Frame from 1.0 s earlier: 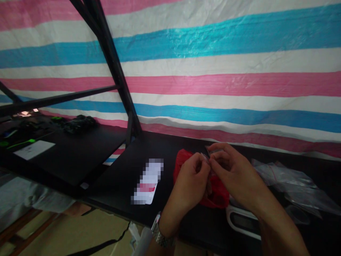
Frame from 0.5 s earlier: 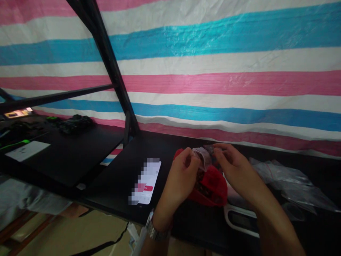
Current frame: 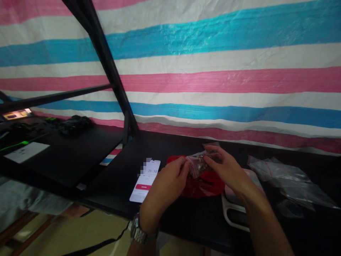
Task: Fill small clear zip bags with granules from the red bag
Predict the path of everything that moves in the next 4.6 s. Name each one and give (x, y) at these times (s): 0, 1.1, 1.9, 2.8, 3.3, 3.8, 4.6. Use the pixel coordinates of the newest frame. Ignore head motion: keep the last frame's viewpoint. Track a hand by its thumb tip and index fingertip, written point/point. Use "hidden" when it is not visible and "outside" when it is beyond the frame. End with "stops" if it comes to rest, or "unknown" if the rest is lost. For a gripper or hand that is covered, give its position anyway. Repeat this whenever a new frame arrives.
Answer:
red plastic bag of granules: (199, 181) (191, 179) (192, 179) (193, 175) (196, 175) (195, 176) (204, 182)
small clear zip bag: (199, 164) (194, 162) (194, 160) (257, 153) hidden hidden hidden
left hand: (188, 163)/(191, 170) (175, 158)/(178, 156) (174, 161)/(177, 153) (173, 160)/(175, 156) (175, 161)/(172, 158) (177, 164)/(173, 159) (189, 161)/(191, 164)
right hand: (203, 155)/(202, 147) (200, 155)/(197, 149) (199, 151)/(196, 147) (263, 150)/(267, 149) unknown

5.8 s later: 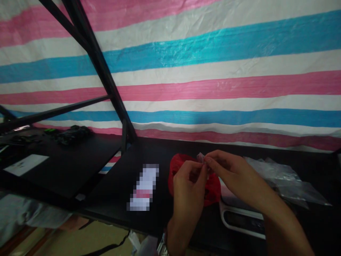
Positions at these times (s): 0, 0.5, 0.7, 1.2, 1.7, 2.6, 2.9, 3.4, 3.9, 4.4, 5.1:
red plastic bag of granules: (205, 185) (205, 185) (205, 185) (205, 185) (205, 185) (205, 185) (205, 185) (205, 185) (192, 183) (188, 184) (189, 183)
small clear zip bag: (202, 162) (191, 160) (196, 161) (201, 162) (211, 166) (197, 169) (201, 166) (199, 161) (202, 174) (194, 173) (190, 173)
left hand: (206, 164)/(206, 170) (205, 166)/(197, 175) (208, 169)/(198, 176) (204, 166)/(197, 173) (205, 167)/(206, 173) (201, 174)/(198, 186) (197, 165)/(194, 175) (194, 159)/(197, 167) (174, 176)/(184, 167) (169, 178)/(182, 179) (168, 173)/(172, 173)
right hand: (204, 159)/(201, 163) (195, 165)/(194, 169) (196, 167)/(198, 171) (197, 164)/(198, 171) (207, 168)/(208, 176) (199, 172)/(204, 180) (204, 170)/(211, 177) (204, 160)/(202, 156) (202, 178)/(198, 170) (196, 173)/(189, 166) (195, 165)/(191, 160)

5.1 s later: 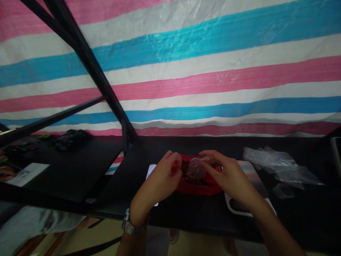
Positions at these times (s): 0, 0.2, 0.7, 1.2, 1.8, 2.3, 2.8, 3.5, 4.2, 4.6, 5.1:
red plastic bag of granules: (197, 178) (197, 178) (197, 178) (198, 176) (194, 176) (194, 176) (193, 172) stops
small clear zip bag: (197, 169) (195, 168) (197, 169) (200, 163) (219, 149) (229, 149) (234, 150) stops
left hand: (175, 170)/(179, 170) (173, 169)/(177, 170) (174, 168)/(180, 170) (173, 168)/(179, 169) (169, 160)/(173, 162) (178, 161)/(181, 148) (173, 149)/(177, 148) (174, 169)/(183, 169) (167, 164)/(178, 163) (173, 168)/(176, 153) (171, 179)/(176, 159)
right hand: (200, 161)/(196, 156) (199, 161)/(195, 155) (202, 160)/(198, 155) (206, 155)/(205, 151) (234, 147)/(232, 143) (226, 151)/(224, 154) (220, 172)/(210, 166) (212, 166)/(203, 165) (219, 158)/(211, 157) (215, 166)/(202, 153) (215, 165)/(205, 161)

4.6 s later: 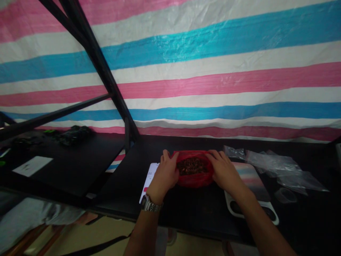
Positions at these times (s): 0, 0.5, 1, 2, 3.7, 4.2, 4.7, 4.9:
red plastic bag of granules: (194, 169) (193, 171) (196, 168) (191, 162) (191, 168) stops
small clear zip bag: (234, 152) (234, 152) (234, 152) (231, 150) hidden outside outside outside
small clear plastic scoop cup: (286, 196) (286, 196) (291, 190) hidden hidden hidden hidden hidden
left hand: (173, 167)/(178, 152) (172, 178)/(177, 158) (180, 165)/(191, 153) (208, 163)/(219, 160) unknown
right hand: (217, 167)/(203, 153) (216, 166)/(207, 162) (282, 194)/(276, 181) (226, 146)/(230, 147) (233, 183)/(233, 184) (224, 166)/(221, 167) (212, 168)/(209, 167) (222, 165)/(220, 167)

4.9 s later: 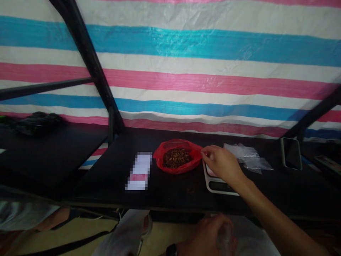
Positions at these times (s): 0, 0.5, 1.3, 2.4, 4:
small clear zip bag: (225, 236) (222, 238) (226, 236) (194, 180) (186, 178)
left hand: (237, 255)/(232, 231) (234, 246)/(228, 229) (244, 252)/(229, 229) (202, 171)/(200, 174) (184, 164)/(190, 169)
right hand: (203, 153)/(201, 155) (235, 188)/(228, 186) (235, 189)/(228, 185) (242, 182)/(237, 182) (242, 186)/(235, 183)

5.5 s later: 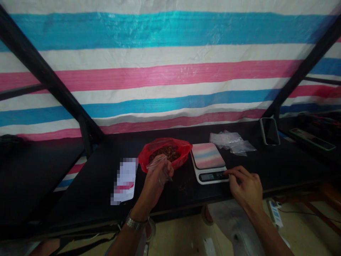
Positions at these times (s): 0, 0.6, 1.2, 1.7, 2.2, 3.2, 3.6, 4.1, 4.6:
small clear zip bag: (161, 169) (166, 172) (168, 169) (172, 168) (155, 174) (157, 174) (156, 172) (156, 169) (154, 174)
small clear plastic scoop cup: hidden hidden hidden (186, 157) (167, 154) (175, 154) (169, 157) (168, 159) hidden
left hand: (169, 156)/(167, 162) (160, 162)/(171, 157) (172, 168)/(176, 164) (167, 162)/(181, 162) (155, 173)/(162, 164) (161, 172)/(166, 167) (163, 167)/(165, 165) (159, 169)/(163, 164) (162, 171)/(160, 167)
right hand: (231, 173)/(223, 174) (233, 172)/(226, 173) (174, 165)/(170, 172) (171, 164)/(172, 165) (165, 159)/(160, 152) (181, 152)/(173, 152) (174, 158)/(162, 156) (172, 159)/(161, 159) (177, 154)/(170, 153)

